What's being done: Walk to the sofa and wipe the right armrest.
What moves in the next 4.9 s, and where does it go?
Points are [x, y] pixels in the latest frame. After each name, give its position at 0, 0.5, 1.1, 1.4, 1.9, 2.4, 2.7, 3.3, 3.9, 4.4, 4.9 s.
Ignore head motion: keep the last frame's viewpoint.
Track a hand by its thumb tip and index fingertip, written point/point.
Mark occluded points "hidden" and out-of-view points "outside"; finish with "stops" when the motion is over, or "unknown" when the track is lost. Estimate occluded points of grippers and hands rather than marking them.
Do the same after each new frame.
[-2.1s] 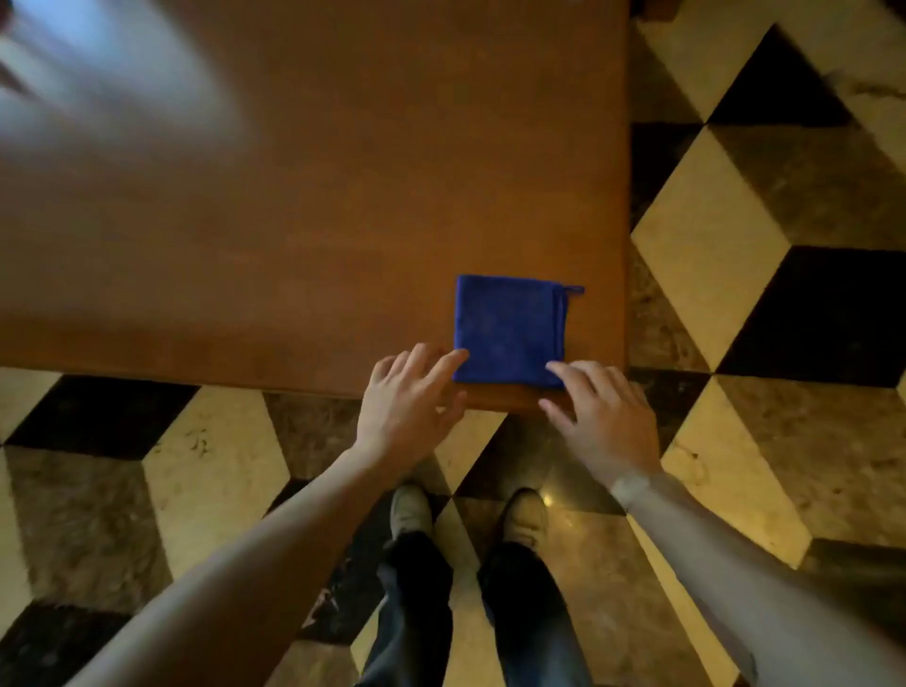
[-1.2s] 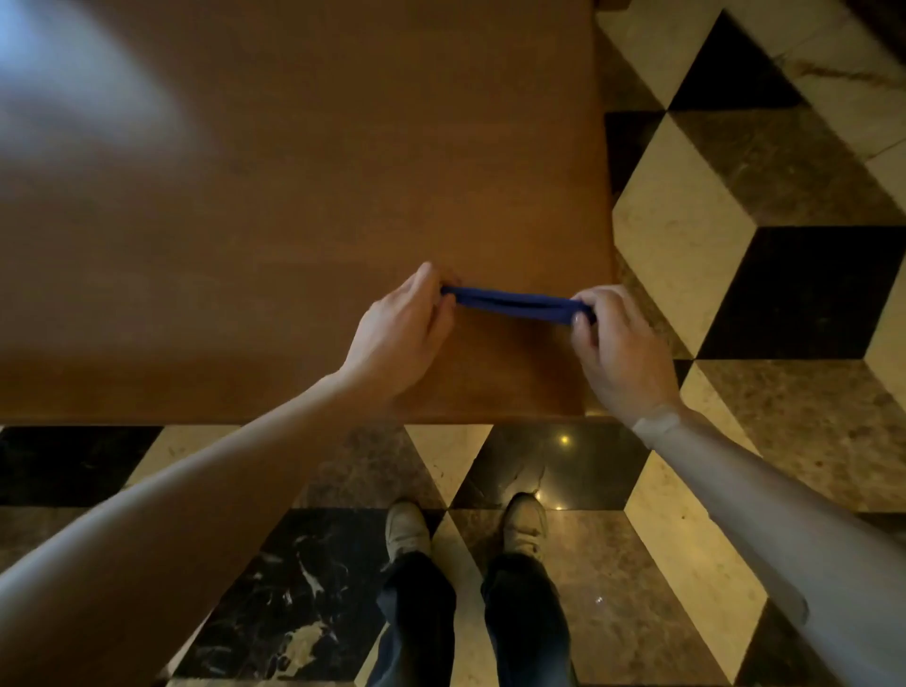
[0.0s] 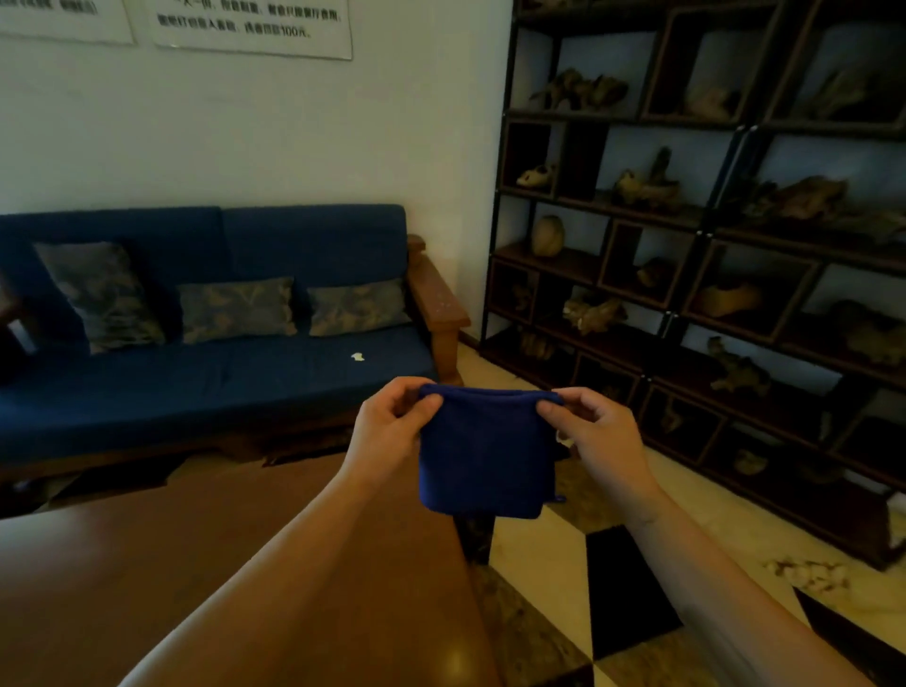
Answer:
blue cloth: [487, 450] [662, 371] [598, 310] [553, 288] [524, 262] [503, 256] [475, 262] [453, 296] [452, 312] [449, 309] [433, 292]
left hand: [440, 398]/[447, 384] [618, 336]/[622, 326] [566, 286]/[568, 276] [524, 265]/[526, 258] [500, 244]/[499, 239] [482, 241]/[480, 239] [455, 252]/[455, 248] [436, 291]/[436, 289] [447, 313]/[441, 306] [458, 310]/[450, 304] [443, 290]/[435, 285]
right hand: [550, 399]/[547, 398] [712, 330]/[713, 325] [631, 280]/[631, 275] [578, 261]/[578, 256] [543, 240]/[543, 237] [516, 238]/[515, 236] [487, 249]/[487, 247] [463, 290]/[464, 289] [456, 306]/[457, 306] [455, 296]/[455, 297] [453, 295]/[455, 292]

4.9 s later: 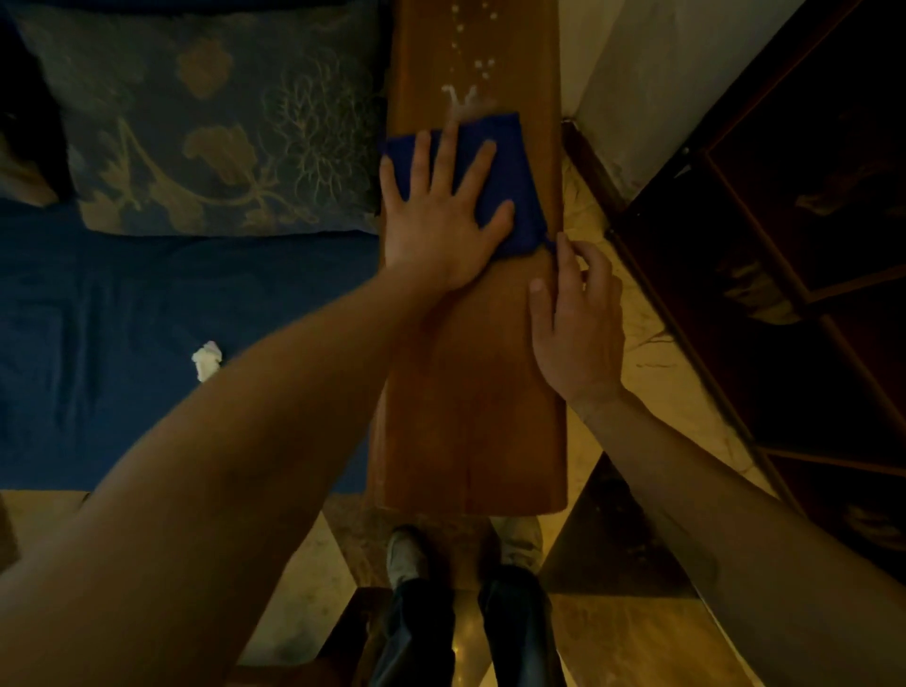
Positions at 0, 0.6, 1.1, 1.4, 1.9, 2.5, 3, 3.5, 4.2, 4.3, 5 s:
blue cloth: [464, 190] [447, 264] [501, 80] [460, 170] outside outside [556, 97] [554, 372] [398, 381] [396, 340] [459, 187]
left hand: [506, 205]/[482, 147] [487, 279]/[460, 216] [530, 105]/[531, 52] [493, 197]/[484, 135] outside outside [556, 132]/[555, 141] [576, 454]/[553, 431] [380, 373]/[359, 356] [380, 307]/[358, 300] [476, 217]/[482, 169]
right hand: [539, 278]/[564, 236] [500, 210]/[514, 175] [485, 220]/[524, 170] [465, 233]/[497, 167] [451, 196]/[481, 161] [455, 196]/[470, 181] [534, 128]/[527, 136] [575, 161]/[584, 133] [447, 182]/[468, 128] [447, 181]/[468, 126] [500, 140]/[538, 94]

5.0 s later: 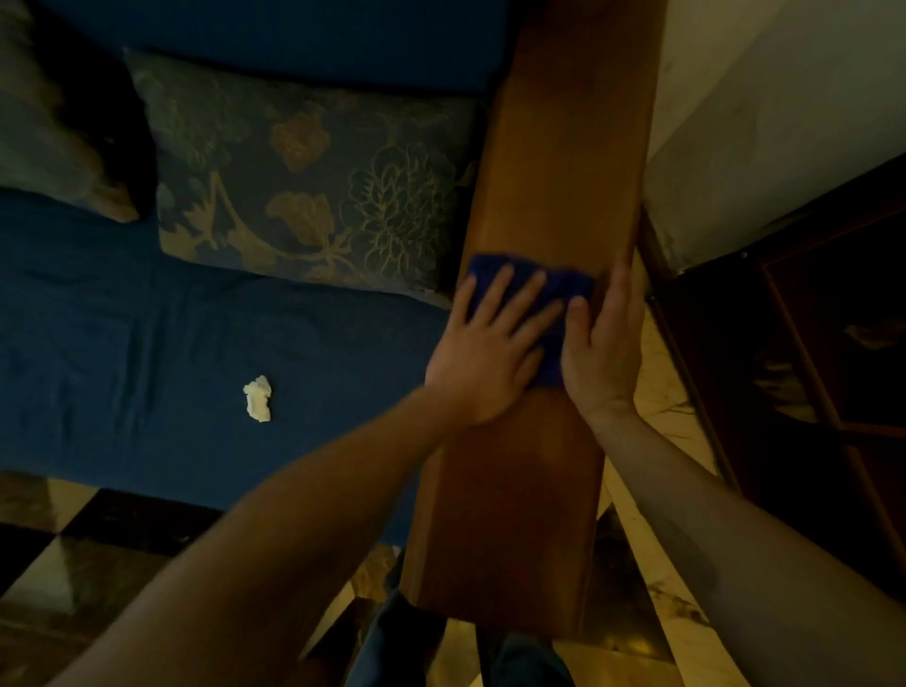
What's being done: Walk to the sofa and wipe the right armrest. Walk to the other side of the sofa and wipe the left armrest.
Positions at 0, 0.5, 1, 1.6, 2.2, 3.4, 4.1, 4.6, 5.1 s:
blue cloth: [528, 317] [500, 546] [491, 572] hidden hidden hidden hidden hidden hidden
left hand: [540, 351]/[553, 303] [486, 547]/[509, 493] [450, 516]/[452, 489] unknown
right hand: [577, 294]/[619, 253] [514, 504]/[532, 462] [541, 558]/[540, 541] unknown

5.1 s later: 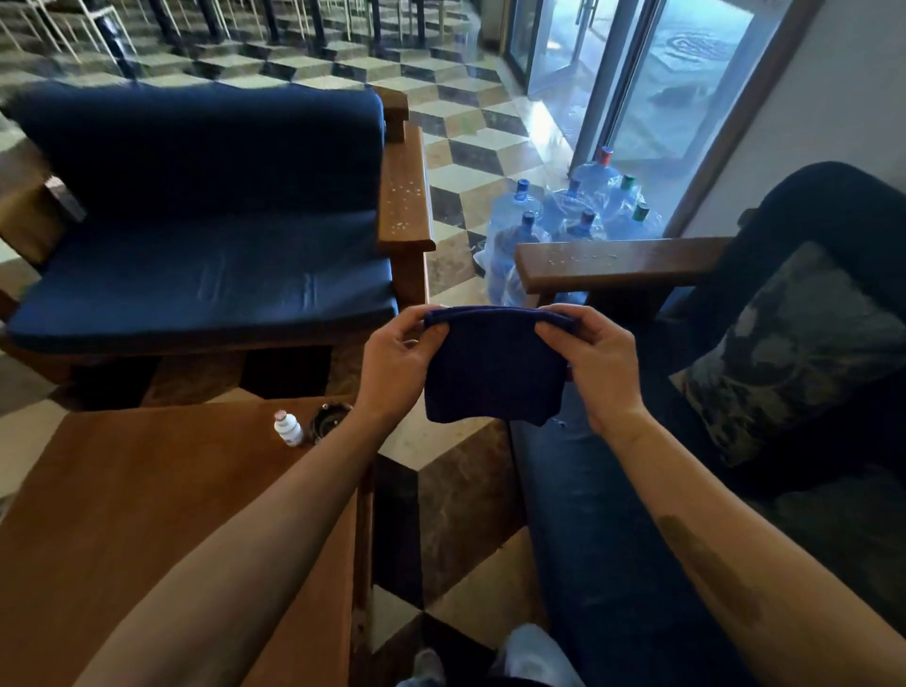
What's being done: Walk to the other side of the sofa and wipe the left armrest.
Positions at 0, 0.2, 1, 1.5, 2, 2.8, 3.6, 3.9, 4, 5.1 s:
blue cloth: [495, 364] [488, 317] [485, 161] [466, 106] [503, 88] [602, 102] [590, 167] [542, 230] [540, 240] [629, 251]
left hand: [440, 319]/[451, 306] [438, 274]/[448, 263] [449, 135]/[454, 127] [443, 89]/[449, 77] [483, 69]/[489, 64] [597, 88]/[604, 76] [589, 156]/[597, 152] [546, 219]/[553, 216] [546, 229]/[552, 228] [623, 261]/[639, 257]
right hand: [539, 323]/[540, 307] [529, 280]/[528, 264] [507, 130]/[508, 115] [490, 95]/[489, 80] [526, 77]/[528, 63] [629, 99]/[634, 89] [607, 169]/[613, 163] [559, 239]/[565, 236] [558, 249]/[563, 245] [614, 268]/[629, 275]

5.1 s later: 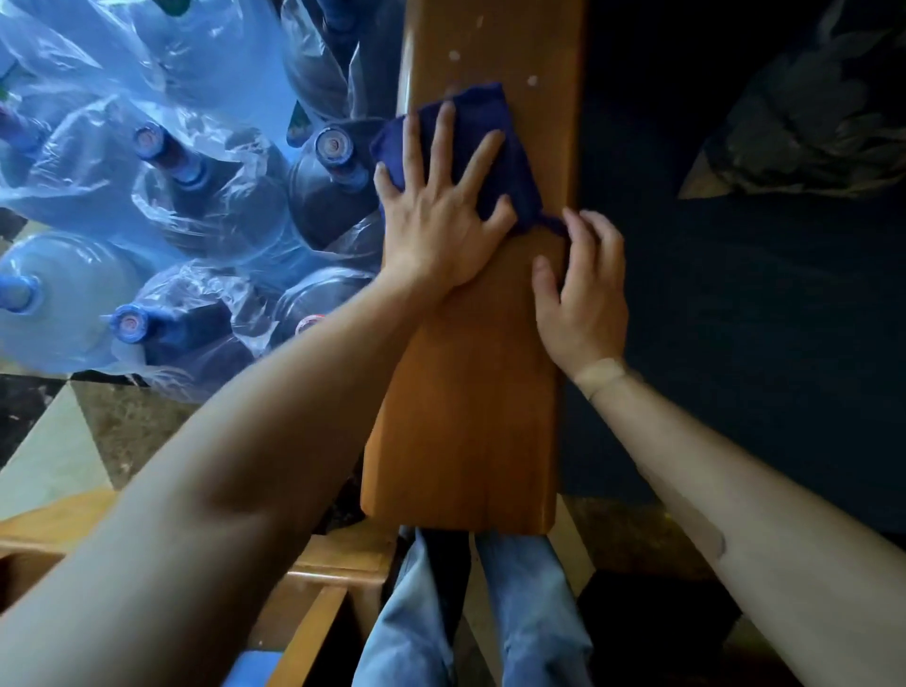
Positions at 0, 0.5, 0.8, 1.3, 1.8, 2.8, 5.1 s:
blue cloth: [460, 163] [441, 229] [478, 103] [477, 135] [465, 144] outside [595, 56]
left hand: [505, 207]/[487, 144] [479, 226]/[452, 163] [511, 139]/[518, 80] [541, 142]/[544, 79] [510, 186]/[511, 121] outside [587, 105]/[564, 87]
right hand: [543, 256]/[565, 216] [533, 226]/[556, 186] [531, 231]/[560, 185] [524, 225]/[556, 183] [540, 206]/[548, 184] [516, 97]/[543, 63] [467, 436]/[436, 389]

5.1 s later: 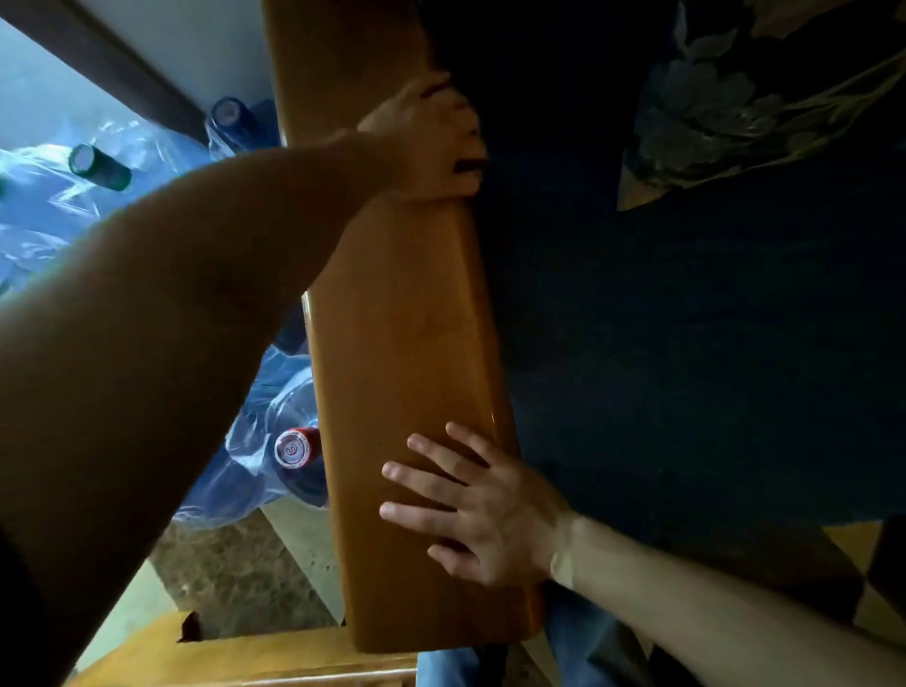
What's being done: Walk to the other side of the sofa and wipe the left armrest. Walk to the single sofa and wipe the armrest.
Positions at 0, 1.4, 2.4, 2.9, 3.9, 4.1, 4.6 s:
blue cloth: [460, 135] [508, 622] hidden outside outside outside outside
left hand: [464, 182]/[447, 164] [452, 630]/[434, 617] unknown
right hand: [430, 543]/[389, 501] [506, 599]/[507, 563] unknown

